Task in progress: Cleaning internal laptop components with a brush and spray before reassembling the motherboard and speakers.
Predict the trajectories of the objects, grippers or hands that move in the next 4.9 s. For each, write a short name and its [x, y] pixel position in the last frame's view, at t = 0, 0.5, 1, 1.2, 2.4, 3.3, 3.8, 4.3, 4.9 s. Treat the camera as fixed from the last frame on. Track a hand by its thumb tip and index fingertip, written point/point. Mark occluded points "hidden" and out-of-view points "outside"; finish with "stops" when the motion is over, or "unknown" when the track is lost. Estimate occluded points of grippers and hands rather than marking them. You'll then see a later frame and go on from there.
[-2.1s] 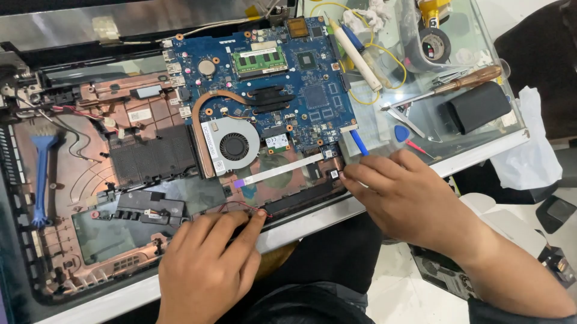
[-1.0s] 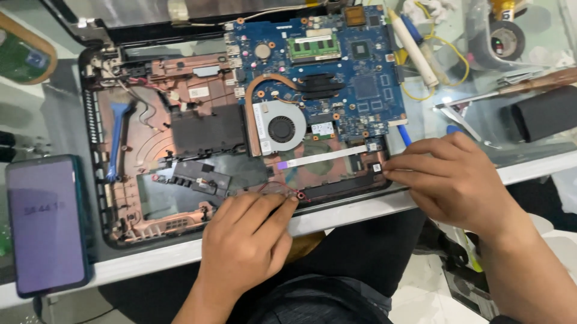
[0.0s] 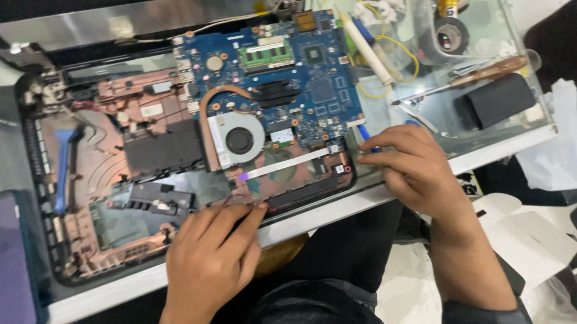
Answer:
metal tweezers: [418, 117] [418, 117] [418, 117] [418, 117] [418, 117] [418, 117] [433, 117] [352, 235] [333, 167]
long black laptop speaker: [305, 194] [336, 173] hidden hidden [314, 187] [303, 195] [303, 195] [303, 195] hidden
left hand: [253, 227]/[264, 210] [346, 198]/[349, 176] [350, 187]/[356, 173] [349, 187]/[358, 174] [318, 242]/[316, 233] [294, 282]/[301, 261] [285, 265]/[287, 253] [374, 282]/[346, 227] [353, 174]/[356, 162]
right hand: [391, 156]/[361, 161] [382, 164]/[355, 160] [364, 153]/[364, 165] [357, 155]/[354, 164] [380, 183]/[359, 170] [422, 172]/[390, 163] [419, 114]/[419, 110] [375, 254]/[372, 240] [379, 174]/[378, 166]

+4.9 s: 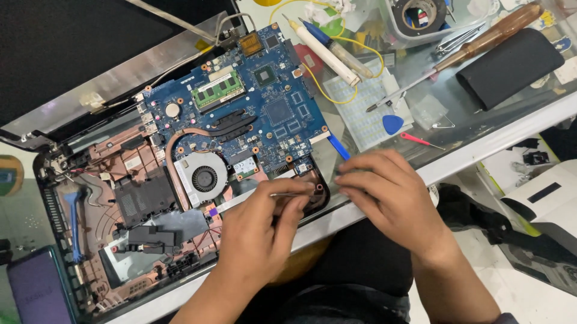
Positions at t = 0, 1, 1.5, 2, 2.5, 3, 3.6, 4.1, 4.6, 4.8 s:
metal tweezers: [287, 194] [305, 192] [305, 192] [300, 188] [288, 173] [290, 173] [307, 191] [302, 189] [311, 195] [308, 194]
left hand: [300, 203]/[303, 189] [310, 194]/[313, 181] [312, 194]/[313, 183] [308, 192]/[307, 180] [294, 180]/[299, 173] [296, 181]/[297, 176] [304, 191]/[306, 188] [304, 191]/[306, 186] [307, 195]/[310, 190] [300, 199]/[313, 194]
right hand: [341, 193]/[339, 185] [338, 189]/[329, 183] [340, 193]/[327, 184] [345, 192]/[330, 192] [346, 203]/[324, 193] [343, 206]/[323, 193] [344, 206]/[323, 191] [337, 198]/[319, 183] [325, 191]/[330, 188] [324, 193]/[319, 186]

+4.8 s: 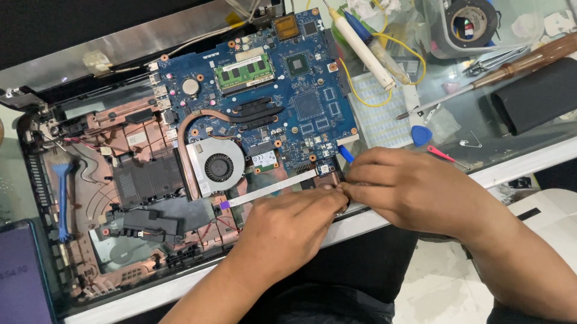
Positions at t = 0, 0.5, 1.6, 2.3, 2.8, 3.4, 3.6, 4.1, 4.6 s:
metal tweezers: [336, 199] [330, 195] [328, 196] [335, 200] [331, 190] [334, 193] [331, 192] [320, 184] [308, 175]
left hand: [327, 203]/[343, 199] [335, 201]/[339, 192] [330, 201]/[337, 189] [328, 201]/[337, 192] [330, 196]/[335, 188] [329, 198]/[335, 189] [330, 199]/[335, 185] [332, 199]/[340, 194] [312, 184]/[316, 175]
right hand: [353, 199]/[345, 190] [366, 202]/[346, 190] [370, 217]/[349, 195] [367, 214]/[344, 195] [372, 214]/[344, 196] [364, 215]/[343, 198] [372, 219]/[345, 199] [369, 207]/[351, 196] [358, 193]/[347, 180]

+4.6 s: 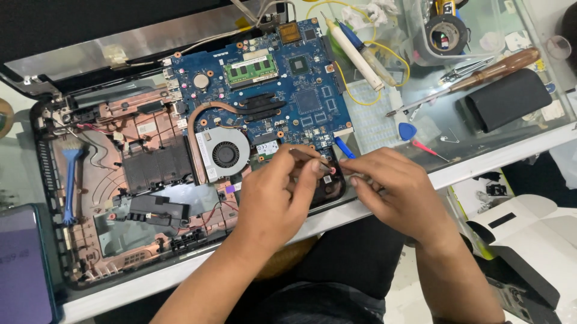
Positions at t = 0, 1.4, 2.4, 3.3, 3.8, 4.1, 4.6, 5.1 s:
metal tweezers: [308, 158] [267, 127] stops
left hand: [313, 164]/[315, 159] [318, 198]/[307, 190] [334, 195]/[315, 188] stops
right hand: [352, 178]/[342, 167] [351, 166]/[348, 158] [343, 174]/[335, 168] [345, 179]/[348, 180] [342, 182]/[343, 179] [352, 175]/[350, 170] [349, 177]/[346, 168] [339, 180]/[341, 161]

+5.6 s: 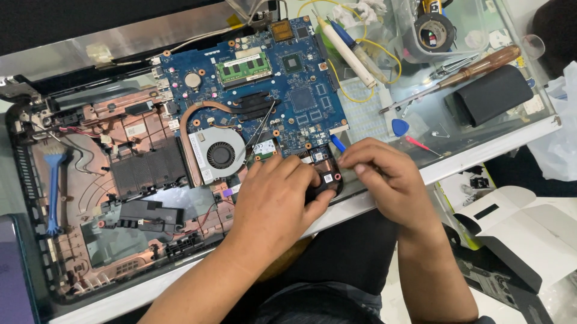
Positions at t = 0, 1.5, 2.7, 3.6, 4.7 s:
black angular laptop speaker: [151, 216] [151, 216] [151, 216] [150, 220] [142, 189]
long black laptop speaker: [317, 187] [290, 201] [301, 199] hidden hidden
left hand: [333, 193]/[312, 187] [200, 245]/[225, 233] [197, 321]/[222, 297] [134, 239]/[125, 215] [132, 205]/[106, 175]
right hand: [356, 165]/[341, 167] [345, 189]/[327, 186] [344, 195]/[316, 189] [242, 192]/[219, 186] [191, 194]/[149, 166]

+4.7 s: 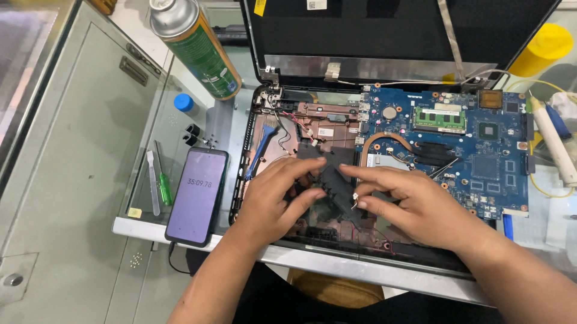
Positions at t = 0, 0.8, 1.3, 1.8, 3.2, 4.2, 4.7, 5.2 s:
black angular laptop speaker: [332, 183] [339, 198] [330, 192] [327, 213] [326, 208] [326, 211] [325, 222] [324, 218]
green spray can: [198, 50] [198, 50] [198, 50] [198, 50] [273, 282] [203, 53] stops
blue-handled brush: [261, 147] [261, 147] [261, 147] [261, 147] [261, 147] [261, 147] [279, 136] [277, 147]
left hand: [323, 192]/[322, 163] [312, 190]/[308, 183] [252, 162]/[246, 141] [230, 43]/outside [312, 294]/[313, 221] [225, 37]/outside [278, 163]/[272, 141] [260, 154]/[266, 133]
right hand: [362, 204]/[340, 168] [359, 220]/[346, 188] [362, 201]/[354, 214] [355, 219]/[350, 222] [351, 218]/[343, 215] [353, 217]/[343, 223] [355, 229]/[345, 223] [355, 226]/[347, 222]

